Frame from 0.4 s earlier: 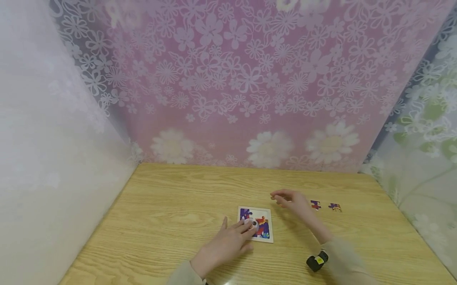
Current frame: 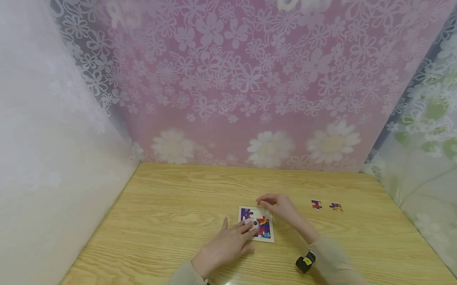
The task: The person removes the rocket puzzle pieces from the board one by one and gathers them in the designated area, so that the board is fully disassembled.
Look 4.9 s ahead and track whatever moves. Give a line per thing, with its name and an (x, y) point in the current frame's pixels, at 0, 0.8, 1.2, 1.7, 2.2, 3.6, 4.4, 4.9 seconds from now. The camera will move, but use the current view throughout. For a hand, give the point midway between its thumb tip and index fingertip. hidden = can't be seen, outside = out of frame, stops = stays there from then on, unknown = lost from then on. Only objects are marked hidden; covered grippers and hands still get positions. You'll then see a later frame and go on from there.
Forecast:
purple corner puzzle piece: (246, 212) (246, 212) (246, 212) (245, 212) (245, 211) (265, 202) (296, 192) (298, 201)
right hand: (263, 201) (255, 207) (254, 207) (253, 209) (252, 207) (271, 196) (301, 191) (302, 200)

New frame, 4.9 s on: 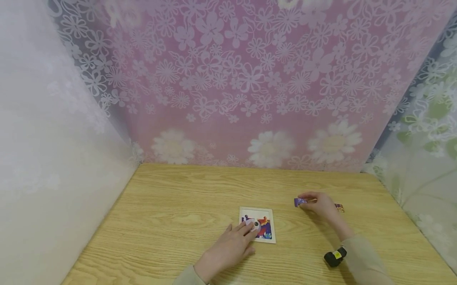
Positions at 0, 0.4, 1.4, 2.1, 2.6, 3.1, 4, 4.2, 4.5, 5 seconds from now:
orange and purple puzzle piece: (266, 224) (266, 224) (266, 224) (266, 224) (266, 224) (266, 224) (264, 222) (263, 222) (263, 222) (272, 207)
right hand: (304, 201) (303, 200) (284, 202) (272, 210) (270, 212) (269, 212) (268, 218) (268, 218) (268, 216) (276, 202)

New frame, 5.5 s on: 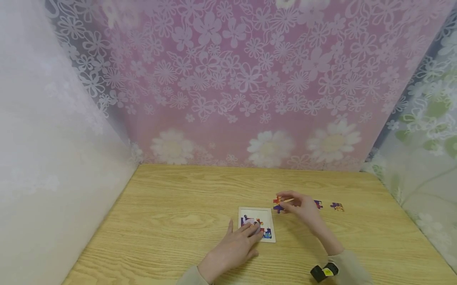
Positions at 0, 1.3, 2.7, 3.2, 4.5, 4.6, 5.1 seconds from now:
orange and purple puzzle piece: (278, 204) (340, 210) (344, 221) stops
right hand: (283, 199) (345, 204) (348, 211) (338, 202) (275, 202) (272, 203) (264, 210)

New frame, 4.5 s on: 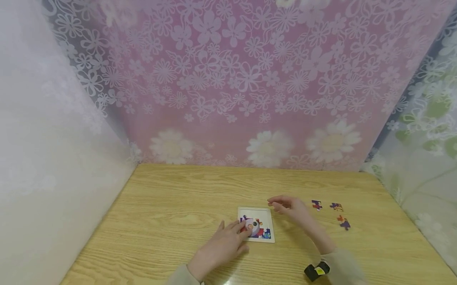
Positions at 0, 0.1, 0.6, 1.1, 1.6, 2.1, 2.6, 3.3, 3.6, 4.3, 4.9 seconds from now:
white puzzle piece with rocket window: (255, 223) (255, 223) (255, 223) (255, 223) (255, 223) (254, 223) (254, 223) (254, 223) (257, 216) (265, 206) (278, 207)
right hand: (275, 202) (271, 204) (263, 210) (261, 213) (261, 213) (259, 215) (259, 216) (259, 220) (263, 210) (270, 202) (284, 202)

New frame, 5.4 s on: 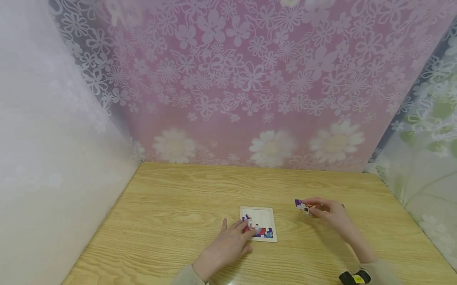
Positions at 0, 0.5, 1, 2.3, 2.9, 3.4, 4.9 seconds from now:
white puzzle piece with rocket window: (304, 208) (321, 212) (323, 220) stops
right hand: (310, 203) (325, 208) (328, 216) (315, 201) (287, 201) (266, 206) (251, 209)

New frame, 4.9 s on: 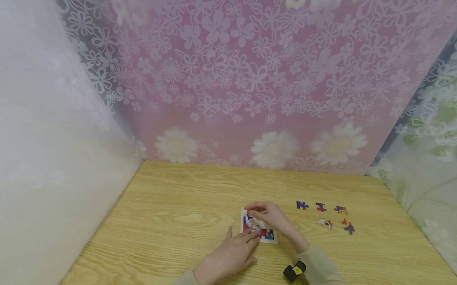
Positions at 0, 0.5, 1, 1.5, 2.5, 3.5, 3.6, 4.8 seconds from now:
purple, white and red puzzle piece: (247, 222) (247, 222) (247, 223) (246, 223) (260, 207) (301, 215) (303, 219) (304, 220)
right hand: (252, 210) (251, 212) (251, 215) (250, 215) (265, 200) (305, 210) stops

